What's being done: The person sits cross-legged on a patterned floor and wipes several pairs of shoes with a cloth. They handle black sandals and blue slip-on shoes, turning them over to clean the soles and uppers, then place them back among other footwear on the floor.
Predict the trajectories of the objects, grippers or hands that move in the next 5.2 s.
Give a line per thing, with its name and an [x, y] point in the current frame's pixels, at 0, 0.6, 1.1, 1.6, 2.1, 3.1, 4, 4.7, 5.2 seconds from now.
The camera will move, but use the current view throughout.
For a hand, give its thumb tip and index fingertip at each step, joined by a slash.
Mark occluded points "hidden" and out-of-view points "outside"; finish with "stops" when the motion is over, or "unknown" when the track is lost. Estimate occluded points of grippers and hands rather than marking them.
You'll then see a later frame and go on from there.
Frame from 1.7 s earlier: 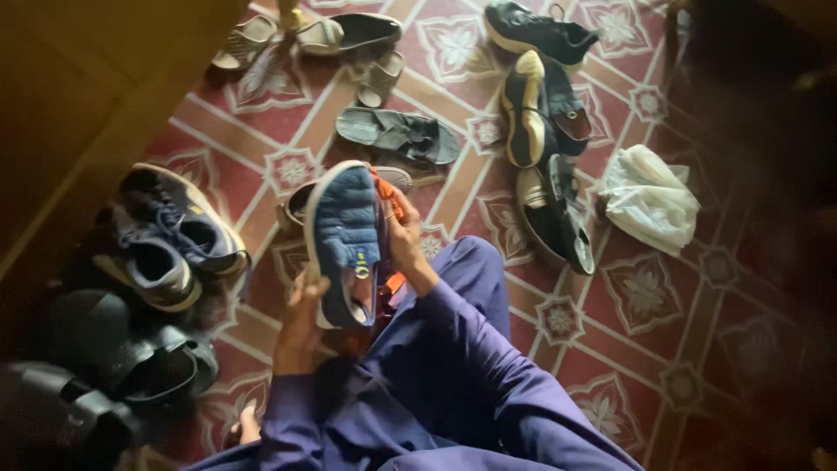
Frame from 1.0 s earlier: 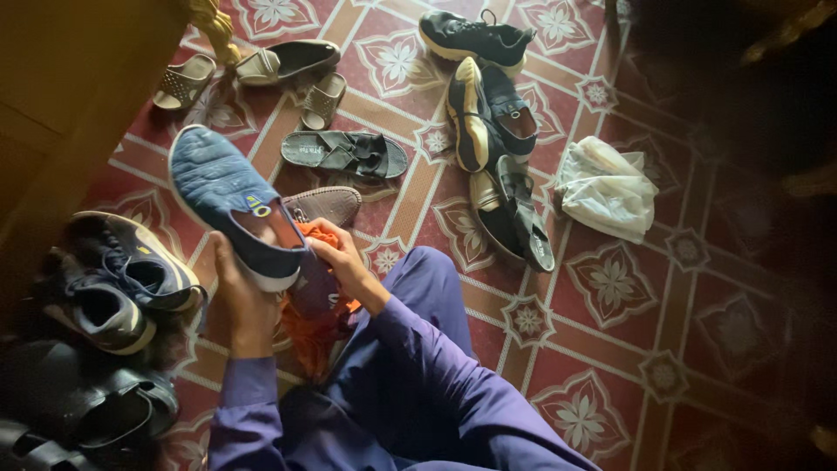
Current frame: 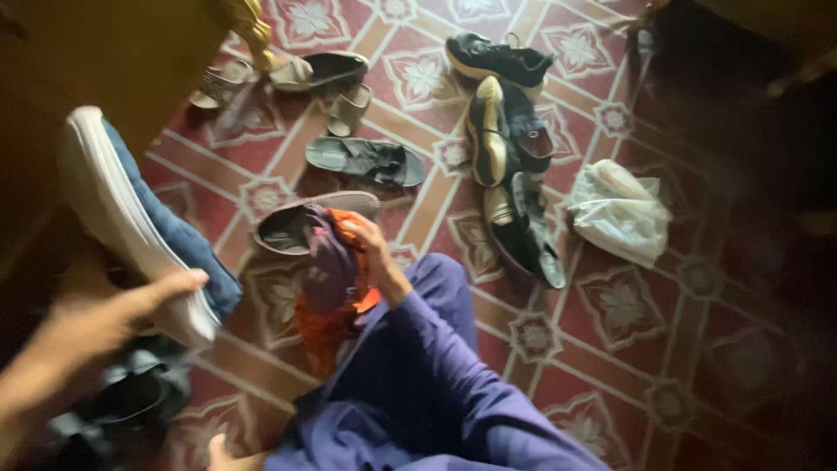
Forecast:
blue slip-on shoe with white sole: [150, 229] [108, 254] [131, 196] [174, 196] [213, 195] [280, 211] [291, 228] [286, 189] [300, 193]
orange and purple cloth: [335, 281] [296, 292] [306, 283] [318, 255] [303, 236] [311, 253] [327, 247] [331, 262] [335, 288]
left hand: [184, 278]/[183, 276] [156, 314]/[178, 293] [176, 239]/[173, 214] [208, 229]/[199, 203] [247, 212]/[239, 219] [304, 266]/[259, 220] [297, 274]/[266, 228] [307, 262]/[271, 202] [321, 265]/[287, 226]
right hand: [346, 221]/[333, 213] [235, 242]/[238, 232] [267, 252]/[259, 252] [313, 195]/[296, 199] [290, 254]/[274, 221] [285, 221]/[282, 199] [314, 156]/[315, 142] [317, 217]/[316, 206] [323, 197]/[309, 203]

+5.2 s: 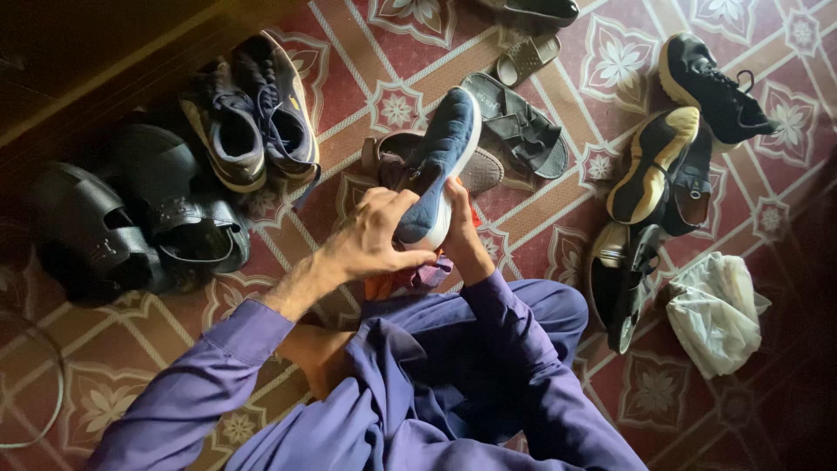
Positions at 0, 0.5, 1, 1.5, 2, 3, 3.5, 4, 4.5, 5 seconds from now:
blue slip-on shoe with white sole: [438, 167] [411, 144] [372, 132] [377, 134] [381, 140] [388, 135] [402, 173] [422, 208] [422, 209] [400, 177]
orange and purple cloth: [418, 268] [415, 235] [414, 232] [417, 228] [415, 227] [414, 233] [435, 229] [457, 182] [460, 178] [440, 223]
left hand: [432, 257]/[419, 204] [421, 226]/[398, 188] [398, 193]/[366, 149] [399, 195]/[369, 153] [402, 196]/[375, 158] [396, 182]/[388, 163] [416, 239]/[411, 230] [434, 280]/[432, 268] [433, 281]/[434, 268] [415, 252]/[419, 240]
right hand: [451, 177]/[431, 173] [438, 197]/[438, 171] [427, 213]/[430, 197] [462, 186]/[442, 181] [460, 183]/[439, 179] [426, 217]/[427, 183] [435, 193]/[428, 162] [458, 175]/[459, 145] [464, 171]/[446, 161] [433, 187]/[417, 191]

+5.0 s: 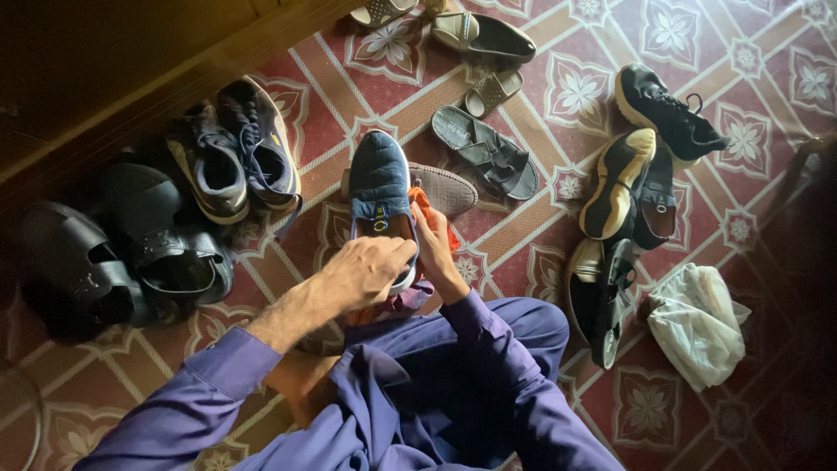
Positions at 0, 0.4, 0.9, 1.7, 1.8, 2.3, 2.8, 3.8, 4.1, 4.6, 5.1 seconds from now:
blue slip-on shoe with white sole: [382, 199] [381, 197] [376, 190] [345, 156] [346, 167] [345, 191] [340, 196] [314, 213] [308, 227] [320, 217] [328, 212]
orange and purple cloth: [425, 242] [423, 247] [413, 257] [393, 242] [393, 241] [389, 248] [397, 241] [387, 248] [391, 247] [384, 247] [393, 253]
left hand: [400, 270]/[403, 258] [399, 263]/[401, 253] [397, 248]/[394, 242] [373, 193]/[365, 189] [368, 195]/[361, 189] [327, 171]/[334, 172] [313, 168]/[331, 173] [309, 209]/[291, 171] [310, 260]/[280, 187] [327, 248]/[297, 187] [333, 241]/[308, 179]
right hand: [416, 208]/[402, 213] [413, 208]/[402, 218] [411, 209]/[400, 215] [397, 233]/[394, 209] [391, 245]/[391, 213] [380, 253]/[369, 226] [397, 220]/[397, 194] [360, 262]/[355, 233] [358, 266]/[350, 243] [353, 255]/[355, 235] [359, 266]/[352, 230]

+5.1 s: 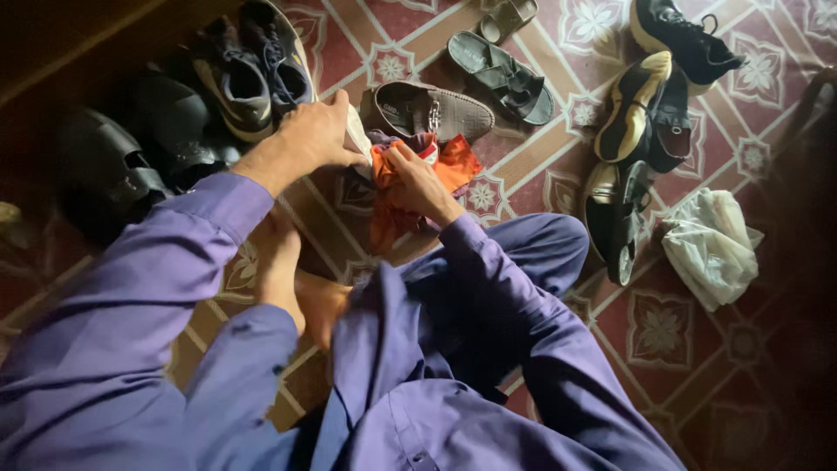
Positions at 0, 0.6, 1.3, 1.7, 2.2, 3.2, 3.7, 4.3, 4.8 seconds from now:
blue slip-on shoe with white sole: [354, 136] [325, 158] [310, 138] [333, 151] [340, 165] [339, 144] [339, 141] [341, 166] [342, 170]
orange and purple cloth: [421, 177] [426, 174] [430, 156] [428, 152] [405, 236] [413, 194] [413, 194] [413, 194] [405, 197]
left hand: [361, 166]/[334, 102] [298, 194]/[295, 139] [290, 176]/[300, 113] [324, 188]/[332, 126] [326, 205]/[348, 144] [319, 184]/[351, 130] [317, 183]/[348, 129] [316, 217]/[343, 153] [335, 197]/[322, 154]
right hand: [387, 193]/[380, 154] [417, 177]/[427, 154] [426, 155]/[436, 130] [424, 144]/[433, 132] [421, 198]/[431, 190] [404, 297]/[411, 289] [259, 282]/[244, 262] [245, 302]/[237, 289] [396, 198]/[407, 172]

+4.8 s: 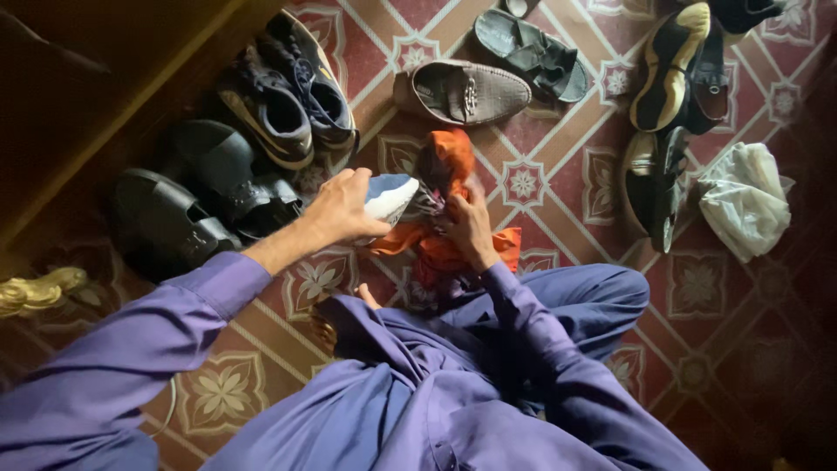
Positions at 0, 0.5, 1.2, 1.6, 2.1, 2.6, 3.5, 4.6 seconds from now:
blue slip-on shoe with white sole: [388, 198] [384, 199] [380, 201] [378, 223] [388, 195] [398, 216] [391, 194] [386, 186]
orange and purple cloth: [447, 209] [408, 166] [436, 178] [426, 190] [446, 185] [425, 171] [449, 254] [419, 216]
left hand: [385, 226]/[365, 183] [367, 208]/[367, 174] [376, 227]/[365, 199] [369, 228]/[371, 209] [395, 237]/[385, 211] [400, 238]/[387, 206] [400, 232]/[387, 217] [393, 232]/[387, 209]
right hand: [441, 214]/[450, 188] [390, 221]/[390, 179] [417, 200]/[429, 175] [427, 210]/[435, 186] [434, 203]/[438, 184] [391, 178]/[396, 145] [420, 227]/[425, 212] [414, 191]/[416, 164]

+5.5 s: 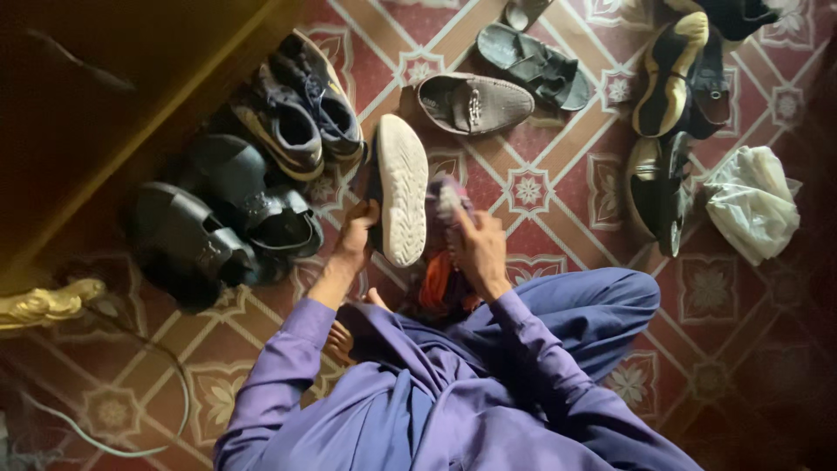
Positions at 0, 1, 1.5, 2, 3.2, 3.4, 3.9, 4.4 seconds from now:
blue slip-on shoe with white sole: [399, 190] [433, 191] [407, 202] [418, 225] [424, 214] [407, 213] [390, 189] [396, 191]
orange and purple cloth: [447, 246] [480, 223] [469, 221] [477, 232] [483, 212] [471, 220] [452, 241] [482, 229]
left hand: [376, 206]/[387, 205] [443, 233]/[424, 184] [411, 220]/[395, 192] [422, 239]/[413, 198] [420, 233]/[411, 195] [399, 213]/[402, 207] [384, 203]/[384, 182] [371, 157]/[417, 193]
right hand: [454, 233]/[457, 204] [461, 200]/[445, 192] [477, 197]/[495, 171] [444, 192]/[442, 180] [457, 172]/[451, 164] [419, 223]/[404, 214] [417, 282]/[393, 270] [481, 229]/[484, 205]

